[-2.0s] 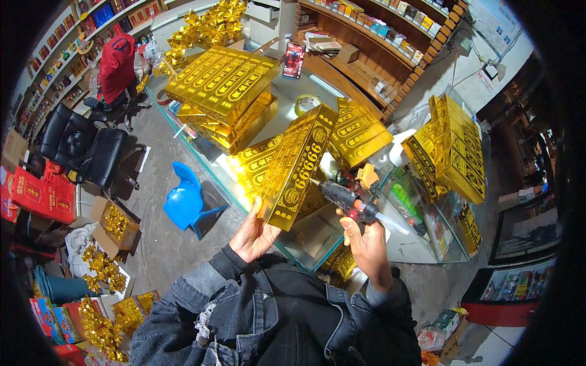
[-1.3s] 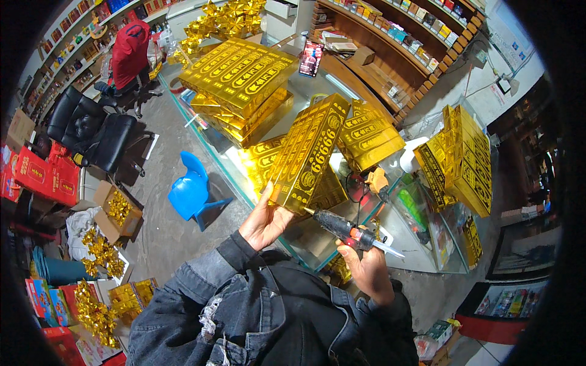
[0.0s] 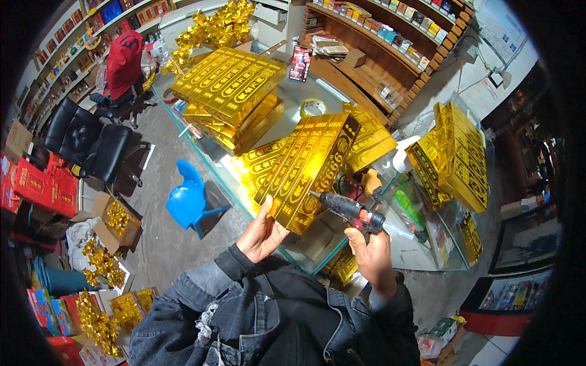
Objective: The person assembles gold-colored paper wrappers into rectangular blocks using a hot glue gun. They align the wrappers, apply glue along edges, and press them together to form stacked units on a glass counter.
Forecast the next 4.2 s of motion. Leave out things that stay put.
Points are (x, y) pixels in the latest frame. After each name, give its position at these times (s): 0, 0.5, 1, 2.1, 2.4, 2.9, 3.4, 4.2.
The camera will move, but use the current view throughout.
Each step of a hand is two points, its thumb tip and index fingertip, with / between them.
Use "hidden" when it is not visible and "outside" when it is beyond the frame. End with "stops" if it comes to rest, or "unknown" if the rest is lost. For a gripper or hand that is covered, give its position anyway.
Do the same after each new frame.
black hot glue gun: (352, 211) (366, 190) (380, 172) (350, 201) (342, 218) (339, 222) (359, 205) (364, 139)
gold paper block with printed bars: (308, 172) (308, 174) (310, 175) (304, 165) (303, 162) (300, 163) (288, 160) (277, 166)
left hand: (268, 198)/(291, 195) (268, 199)/(289, 197) (268, 200)/(289, 199) (266, 194)/(288, 193) (264, 192)/(286, 189) (262, 192)/(284, 190) (250, 189)/(273, 186) (241, 191)/(242, 180)
right hand: (343, 232)/(349, 218) (359, 212)/(366, 196) (374, 192)/(377, 180) (344, 222)/(353, 206) (335, 239)/(344, 221) (334, 241)/(342, 225) (364, 219)/(357, 220) (359, 137)/(370, 134)

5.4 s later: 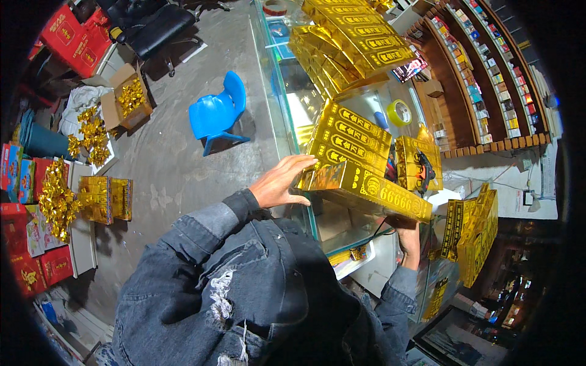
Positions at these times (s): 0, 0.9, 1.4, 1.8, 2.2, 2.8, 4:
gold paper block with printed bars: (366, 190) (368, 191) (365, 192) (361, 192) (355, 192) (352, 192) (379, 195)
left hand: (307, 205)/(314, 161) (305, 198)/(316, 169) (301, 197)/(311, 170) (294, 193)/(304, 167) (292, 190)/(301, 169) (294, 188)/(302, 168) (324, 151)/(332, 124)
right hand: (387, 223)/(395, 206) (390, 217)/(403, 201) (389, 215)/(391, 206) (382, 217)/(388, 204) (380, 219)/(387, 204) (365, 217)/(372, 210) (445, 221)/(439, 201)

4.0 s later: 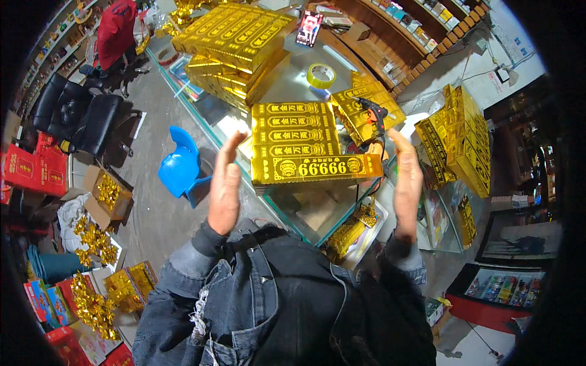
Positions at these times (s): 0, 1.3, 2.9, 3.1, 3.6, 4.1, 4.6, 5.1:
gold paper block with printed bars: (316, 170) (312, 170) (322, 166) (321, 165) (324, 166) (325, 165) (321, 164) (267, 163)
left hand: (233, 165)/(238, 135) (256, 197)/(252, 177) (263, 161)/(274, 159) (263, 158)/(268, 144) (265, 161)/(272, 156) (265, 160)/(273, 155) (252, 179)/(252, 164) (218, 161)/(219, 155)
right hand: (407, 153)/(393, 136) (340, 188)/(341, 180) (364, 154)/(361, 146) (367, 152)/(365, 141) (359, 151)/(358, 141) (363, 150)/(357, 141) (367, 176)/(366, 157) (298, 211)/(306, 200)

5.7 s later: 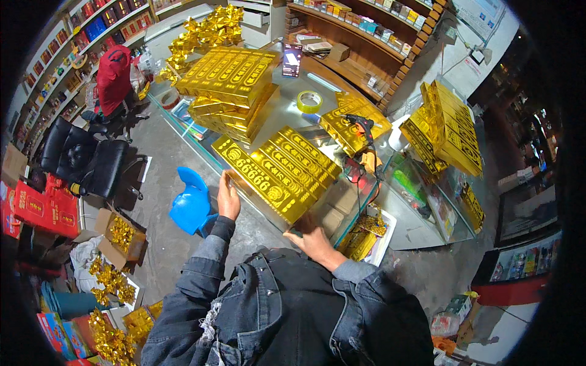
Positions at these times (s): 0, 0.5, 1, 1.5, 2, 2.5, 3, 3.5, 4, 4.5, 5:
black hot glue gun: (363, 124) (363, 124) (363, 124) (362, 126) (382, 123) (414, 117) (385, 144) (406, 161) (428, 189) (418, 187) (419, 186)
gold paper block with printed bars: (256, 180) (259, 165) (259, 141) (268, 131) stops
gold paper block with printed bars: (299, 167) (306, 194) (302, 177) (296, 172) stops
gold paper block with printed bars: (355, 126) (355, 126) (355, 126) (355, 126) (354, 126) (353, 136) (350, 151) (328, 167) (339, 199) (342, 204) (342, 204)
left hand: (231, 188)/(223, 171) (246, 237)/(245, 215) (247, 193)/(237, 183) (236, 191)/(222, 183) (342, 135)/(337, 147) (326, 156)/(307, 137) (333, 169)/(344, 133) (289, 173)/(271, 145) (313, 163)/(331, 170) stops
right hand: (286, 237)/(293, 217) (272, 242)/(270, 231) (338, 192)/(334, 182) (363, 140)/(376, 139) (385, 145)/(386, 145) (412, 147)/(404, 143) (380, 170)/(376, 162) (405, 176)/(390, 175) (408, 207)/(415, 198) (397, 209)/(410, 194) (399, 208)/(410, 198)

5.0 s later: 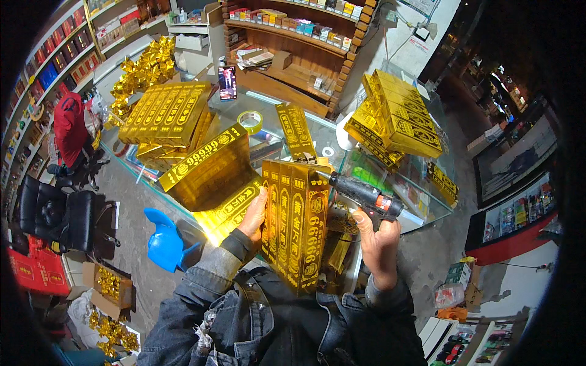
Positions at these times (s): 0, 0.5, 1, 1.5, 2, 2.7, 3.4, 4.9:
black hot glue gun: (364, 195) (371, 193) (364, 187) (361, 188) (360, 189) (355, 206) (355, 226) (359, 244)
gold paper block with printed bars: (295, 222) (292, 223) (288, 220) (286, 212) (284, 209) (282, 194) (283, 179) (285, 174)
left hand: (263, 187)/(283, 191) (262, 187)/(282, 189) (258, 185)/(279, 187) (257, 178)/(279, 179) (254, 176)/(278, 177) (251, 166)/(274, 167) (247, 161)/(274, 165) (248, 161)/(274, 165)
right hand: (351, 218)/(362, 204) (359, 213)/(369, 202) (354, 208)/(363, 196) (353, 209)/(363, 192) (352, 211)/(361, 194) (348, 235)/(359, 210) (354, 247)/(361, 229) (357, 261)/(360, 245)

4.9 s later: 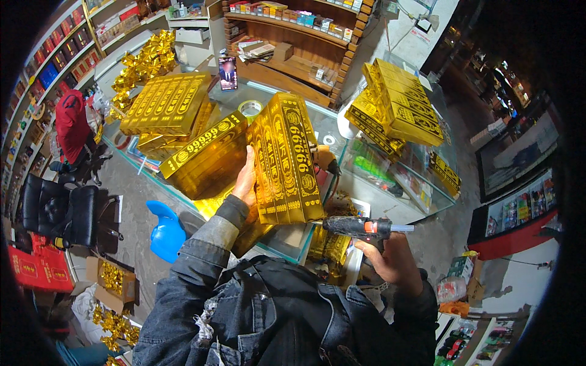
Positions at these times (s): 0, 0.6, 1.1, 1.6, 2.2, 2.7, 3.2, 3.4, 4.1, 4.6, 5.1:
black hot glue gun: (358, 228) (359, 226) (361, 210) (360, 199) (364, 131) (365, 139) (360, 164) (359, 175) (362, 219) (368, 224) (363, 207)
gold paper block with printed bars: (285, 161) (285, 161) (283, 161) (285, 163) (293, 179) (293, 176) (292, 170) (292, 165) (287, 155) (286, 153) (289, 162)
left hand: (249, 149)/(274, 153) (247, 149)/(272, 152) (247, 148)/(273, 152) (248, 149)/(272, 153) (257, 147)/(277, 152) (258, 145)/(279, 151) (254, 142)/(276, 148) (253, 140)/(275, 144) (246, 137)/(273, 139) (247, 137)/(274, 139) (251, 140)/(273, 142)
right hand: (357, 248)/(360, 231) (356, 245)/(362, 230) (363, 238)/(359, 231) (368, 214)/(353, 220) (366, 156)/(368, 135) (365, 166)/(370, 143) (361, 191)/(367, 166) (358, 203)/(362, 176) (363, 246)/(365, 227) (368, 250)/(372, 231) (363, 233)/(369, 211)

